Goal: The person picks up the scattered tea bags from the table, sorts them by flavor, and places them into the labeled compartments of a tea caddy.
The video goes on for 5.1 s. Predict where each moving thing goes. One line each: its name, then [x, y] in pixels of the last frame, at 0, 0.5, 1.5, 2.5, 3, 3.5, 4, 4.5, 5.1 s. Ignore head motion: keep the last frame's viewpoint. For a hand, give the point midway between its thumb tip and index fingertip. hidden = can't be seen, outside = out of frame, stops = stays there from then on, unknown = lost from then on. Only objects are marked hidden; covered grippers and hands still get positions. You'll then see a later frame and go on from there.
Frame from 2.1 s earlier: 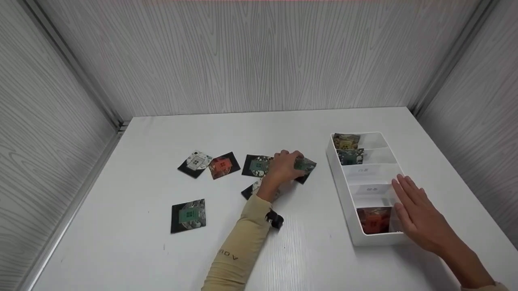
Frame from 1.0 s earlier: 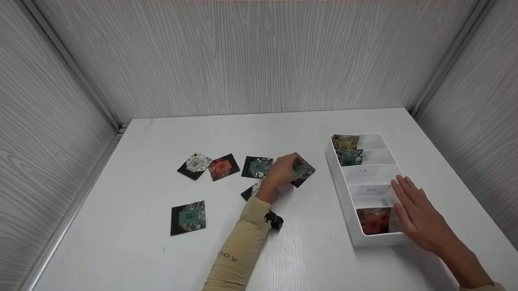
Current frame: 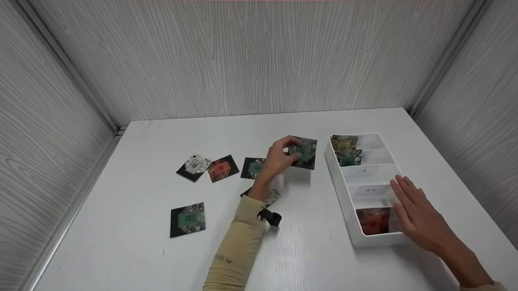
green and black tea bag: [302, 153] [311, 150] [335, 164] [363, 176] [368, 182] [368, 187] [364, 197] stops
left hand: [298, 146] [307, 140] [331, 149] [359, 165] [363, 172] [362, 175] [360, 174] [342, 178] [316, 180]

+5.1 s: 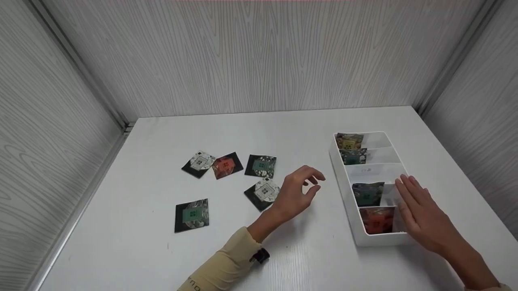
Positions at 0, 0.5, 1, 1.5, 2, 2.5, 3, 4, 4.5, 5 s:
white and black tea bag: [264, 193] [264, 193] [264, 193] [264, 193] [265, 195] [268, 198] [265, 197] [275, 178] [282, 170] [293, 167]
left hand: [319, 178] [282, 170] [260, 175] [251, 180] [257, 185] [264, 193] [263, 190] [271, 169] [276, 162] [287, 159]

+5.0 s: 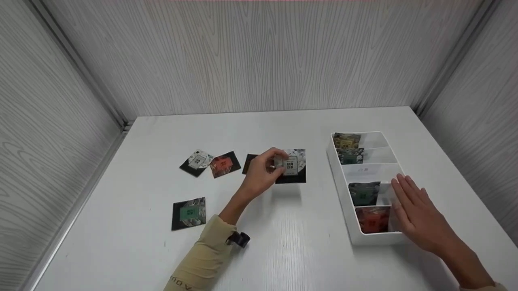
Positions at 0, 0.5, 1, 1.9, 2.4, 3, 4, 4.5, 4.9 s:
white and black tea bag: [290, 166] [302, 162] [318, 157] [347, 153] [360, 154] [363, 163] [361, 162] [356, 173] [356, 173]
left hand: [283, 159] [296, 154] [310, 150] [338, 145] [351, 146] [355, 154] [351, 154] [348, 153] [335, 155]

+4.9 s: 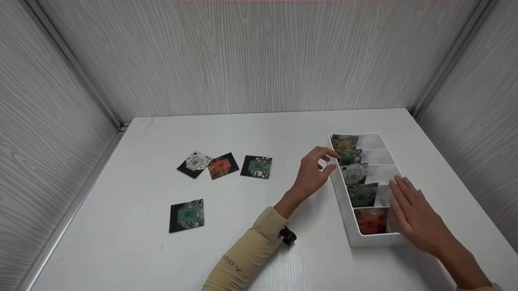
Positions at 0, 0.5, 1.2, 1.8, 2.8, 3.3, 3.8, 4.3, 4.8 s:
green floral tea bag: [257, 167] [257, 167] [257, 167] [259, 167] [258, 165] [261, 164] [261, 156] [267, 150] [276, 147]
left hand: [333, 156] [307, 156] [266, 151] [258, 161] [256, 156] [258, 155] [257, 149] [262, 144] [272, 141]

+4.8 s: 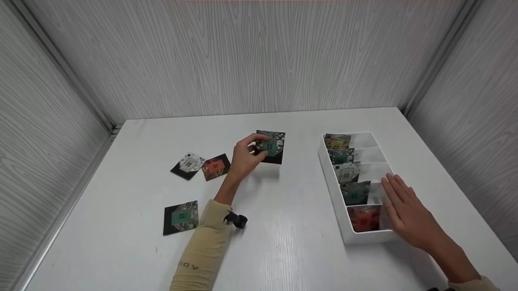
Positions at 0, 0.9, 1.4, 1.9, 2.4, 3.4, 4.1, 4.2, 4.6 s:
green floral tea bag: [270, 147] [290, 145] [303, 141] [320, 141] [335, 141] [345, 147] [346, 158] stops
left hand: [265, 141] [285, 139] [298, 137] [315, 135] [328, 135] [337, 139] [328, 142] [324, 142] [306, 143]

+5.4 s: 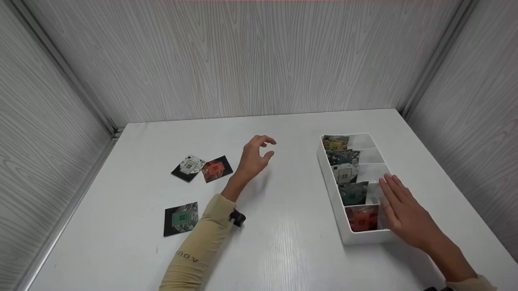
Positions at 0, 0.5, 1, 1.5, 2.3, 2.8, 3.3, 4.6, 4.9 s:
red and black tea bag: [217, 169] [217, 169] [217, 169] [218, 168] [223, 173] [226, 169] [233, 160] [247, 153] [252, 151]
left hand: [271, 144] [248, 148] [229, 152] [216, 164] [219, 168] [226, 160] [231, 149] [248, 147] [252, 145]

